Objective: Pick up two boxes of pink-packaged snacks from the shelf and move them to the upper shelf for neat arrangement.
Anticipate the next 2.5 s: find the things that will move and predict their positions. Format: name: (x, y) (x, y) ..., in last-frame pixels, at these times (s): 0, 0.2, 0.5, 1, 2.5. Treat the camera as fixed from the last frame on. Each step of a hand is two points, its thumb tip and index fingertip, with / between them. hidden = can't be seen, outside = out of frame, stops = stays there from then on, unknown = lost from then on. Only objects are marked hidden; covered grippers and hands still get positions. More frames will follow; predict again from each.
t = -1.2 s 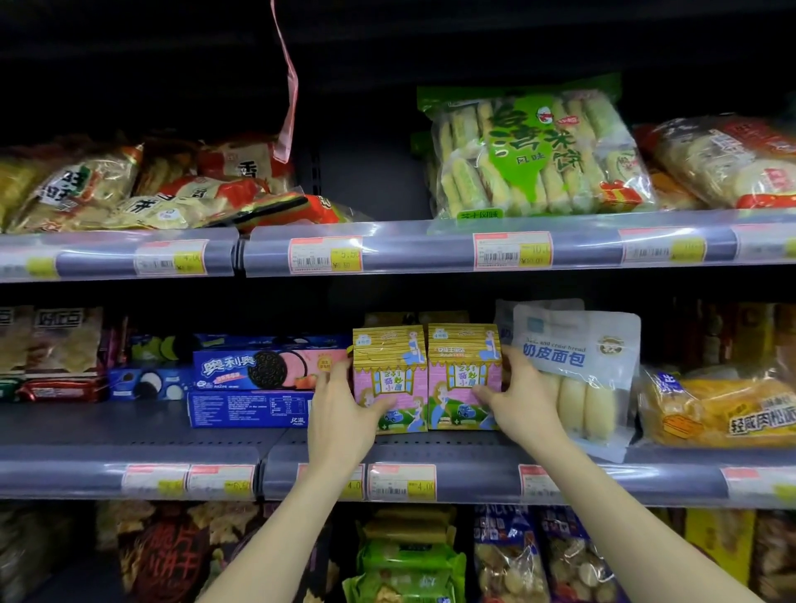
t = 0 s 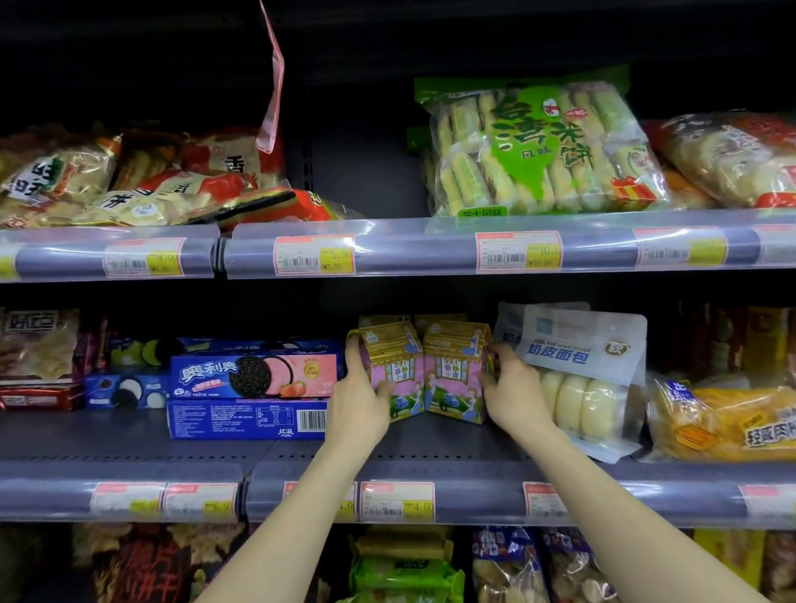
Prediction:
pink house-shaped snack box: (391, 372) (392, 372) (392, 373) (393, 373) (379, 383)
left hand: (388, 378)/(352, 329) (383, 361)/(352, 327) (372, 361)/(358, 339) (370, 364)/(363, 342) (353, 376)/(343, 349)

